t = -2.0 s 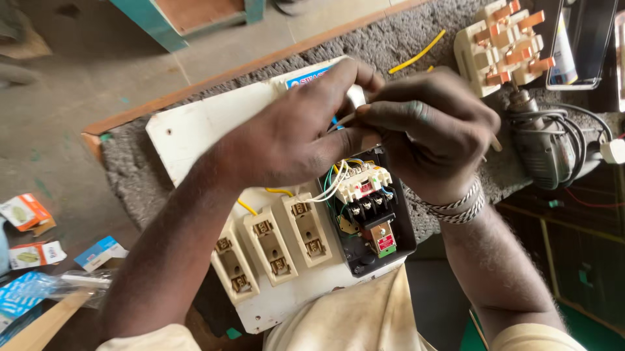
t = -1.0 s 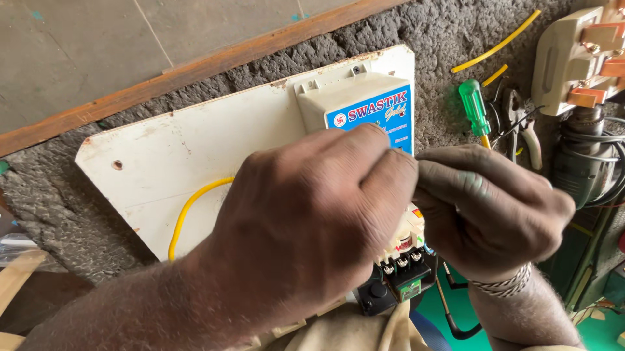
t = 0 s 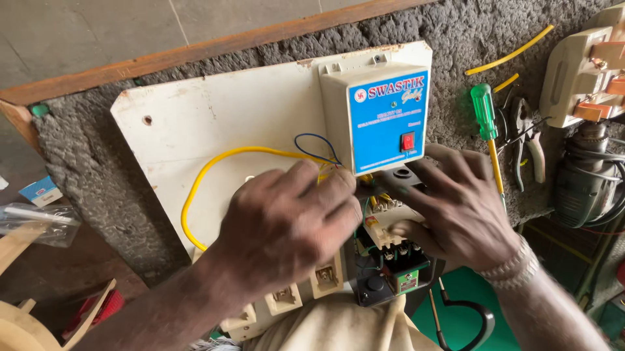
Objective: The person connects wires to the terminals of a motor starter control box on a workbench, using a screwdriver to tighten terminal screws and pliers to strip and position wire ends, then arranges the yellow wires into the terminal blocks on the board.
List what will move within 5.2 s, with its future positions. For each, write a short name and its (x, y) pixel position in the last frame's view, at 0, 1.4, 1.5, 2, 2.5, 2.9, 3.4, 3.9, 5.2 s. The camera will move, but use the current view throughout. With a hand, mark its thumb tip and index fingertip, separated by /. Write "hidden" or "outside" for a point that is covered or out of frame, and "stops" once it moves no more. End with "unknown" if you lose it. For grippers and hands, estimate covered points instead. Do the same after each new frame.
thin white wire: hidden hidden hidden (284, 161) (353, 189) (349, 192) (345, 199) (341, 195) hidden
left hand: (341, 207)/(328, 210) (353, 168)/(359, 172) (356, 170)/(364, 170) (368, 163)/(376, 169) (376, 161)/(360, 156) (328, 132)/(333, 129) (322, 144)/(323, 137) (318, 154)/(321, 138) (361, 165)/(351, 177)
right hand: (392, 232)/(376, 173) (399, 243)/(391, 196) (400, 246)/(391, 193) (394, 266)/(386, 197) (398, 181)/(413, 149) (389, 138)/(326, 145) (390, 181)/(354, 148) (380, 162)/(346, 162) (409, 219)/(394, 178)

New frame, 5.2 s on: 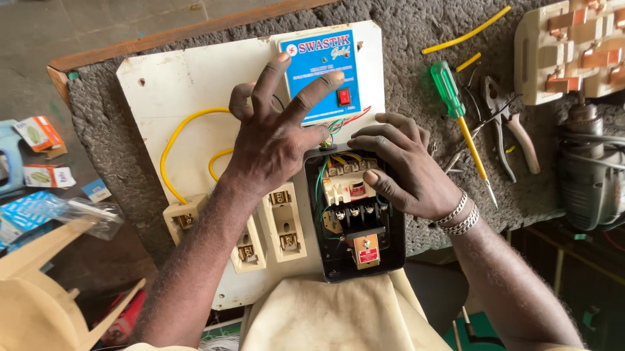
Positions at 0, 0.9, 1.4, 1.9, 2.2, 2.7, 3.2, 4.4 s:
green-handled screwdriver with yellow shaft: (465, 129) (465, 129) (465, 129) (465, 129) (465, 129) (462, 129) (547, 128) (457, 178)
thin white wire: hidden (294, 168) (286, 164) (279, 160) (279, 161) (281, 160) hidden hidden
left hand: (324, 131)/(316, 144) (326, 132)/(319, 142) (319, 129)/(302, 141) (318, 124)/(307, 130) (317, 133)/(305, 135) (330, 127)/(302, 137) (318, 120)/(325, 130) (329, 127)/(329, 125)
right hand: (363, 179)/(353, 143) (362, 169)/(352, 137) (368, 164)/(357, 139) (378, 151)/(356, 133) (375, 152)/(357, 130) (437, 117)/(444, 110) (579, 118)/(542, 120) (489, 218)/(412, 182)

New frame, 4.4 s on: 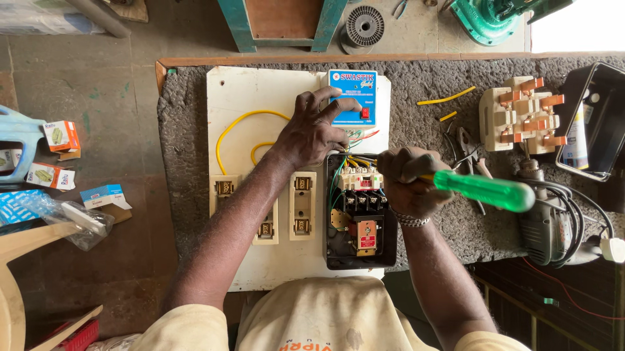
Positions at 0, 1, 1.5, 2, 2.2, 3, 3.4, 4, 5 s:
green-handled screwdriver with yellow shaft: (436, 179) (436, 186) (461, 150) (429, 107) (442, 112) (440, 150) (437, 155) (519, 137) (431, 157)
left hand: (345, 149)/(346, 146) (346, 148)/(346, 147) (347, 149)/(346, 146) (342, 149)/(346, 146) (346, 149)/(349, 145) (347, 148)/(353, 141) (347, 150)/(357, 140) (341, 153)/(336, 170) (472, 184)/(461, 187)
right hand: (458, 200)/(405, 183) (454, 209)/(404, 187) (469, 151)/(424, 155) (476, 66)/(431, 95) (488, 88)/(439, 111) (500, 137)/(452, 143) (498, 142)/(451, 145) (566, 127)/(509, 136) (453, 156)/(462, 146)

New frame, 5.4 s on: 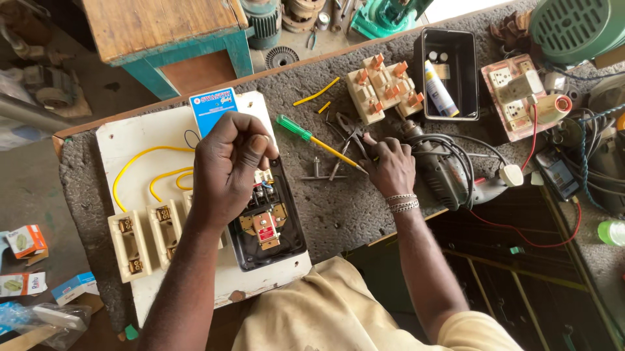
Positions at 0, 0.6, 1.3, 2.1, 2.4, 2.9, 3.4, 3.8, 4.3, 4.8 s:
pliers with pale pink handles: (361, 142) (413, 153) (357, 163) (349, 148) (344, 149) (344, 147) (344, 143) (344, 144) (352, 141) (405, 134)
thin white wire: hidden hidden (312, 113) (319, 114) (322, 115) (311, 149) (321, 152) (336, 158) (334, 148) (329, 139)
left hand: (268, 135)/(267, 140) (292, 176)/(283, 185) (312, 124)/(308, 113) (332, 140)/(324, 102) (333, 141)/(328, 99) (317, 125)/(312, 119) (324, 130)/(320, 123) (348, 141)/(320, 136) (328, 140)/(310, 154) (338, 146)/(328, 147)
right hand: (364, 161)/(370, 144) (424, 175)/(418, 164) (383, 214)/(340, 185) (368, 193)/(342, 169) (348, 172)/(346, 176) (364, 198)/(336, 164) (360, 183)/(341, 164) (361, 183)/(355, 171) (351, 186)/(341, 170) (392, 168)/(387, 148)

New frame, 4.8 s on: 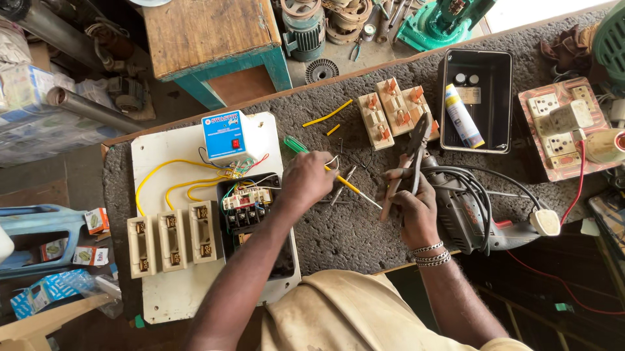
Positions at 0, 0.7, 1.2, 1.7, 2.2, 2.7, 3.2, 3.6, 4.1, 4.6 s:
pliers with pale pink handles: (410, 164) (360, 177) (342, 175) (341, 172) (354, 173) stops
thin white wire: (332, 162) (316, 155) (325, 161) (322, 164) (321, 158) (324, 175) (316, 184) (323, 184) (329, 185) (317, 189)
left hand: (341, 169)/(331, 169) (326, 153)/(328, 152) (327, 162)/(320, 166) (349, 180)/(313, 179) (339, 166)/(323, 171) (326, 172)/(319, 171) (326, 188)/(317, 179) (325, 189)/(324, 183) (323, 187)/(323, 184) (315, 176)/(313, 173)
right hand: (395, 198)/(392, 176) (368, 228)/(351, 191) (355, 220)/(337, 199) (363, 218)/(347, 203) (362, 207)/(362, 181) (342, 182)/(344, 161) (334, 181)/(334, 178) (336, 181)/(337, 177) (333, 183)/(334, 180) (312, 195)/(307, 190)

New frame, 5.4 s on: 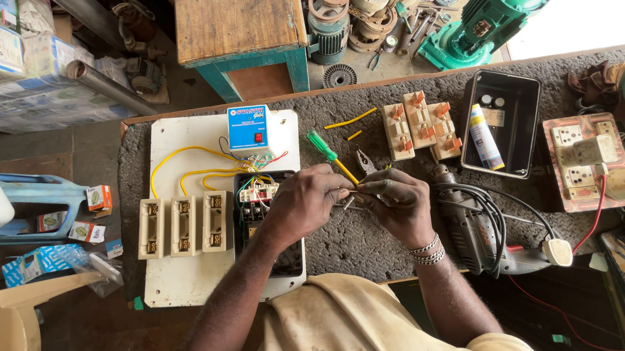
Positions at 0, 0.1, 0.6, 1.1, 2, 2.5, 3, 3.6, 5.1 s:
green-handled screwdriver with yellow shaft: (344, 169) (344, 169) (344, 169) (344, 169) (344, 169) (344, 169) (344, 169) (344, 169) (358, 150)
thin white wire: (353, 192) (353, 192) (346, 193) (341, 199) (314, 202) (309, 213) (315, 222) (311, 222) (211, 226)
left hand: (346, 193)/(344, 188) (345, 194)/(343, 191) (343, 200)/(339, 181) (337, 204)/(327, 198) (306, 212)/(306, 202) (301, 224)/(303, 212) (307, 228)/(310, 220) (303, 225)/(307, 218) (221, 244)/(236, 174)
right hand: (356, 197)/(359, 187) (358, 196)/(362, 187) (354, 197)/(356, 191) (344, 200)/(350, 197) (321, 210)/(324, 194) (317, 218)/(314, 213) (323, 221)/(323, 219) (319, 225)/(320, 216) (359, 121)/(367, 117)

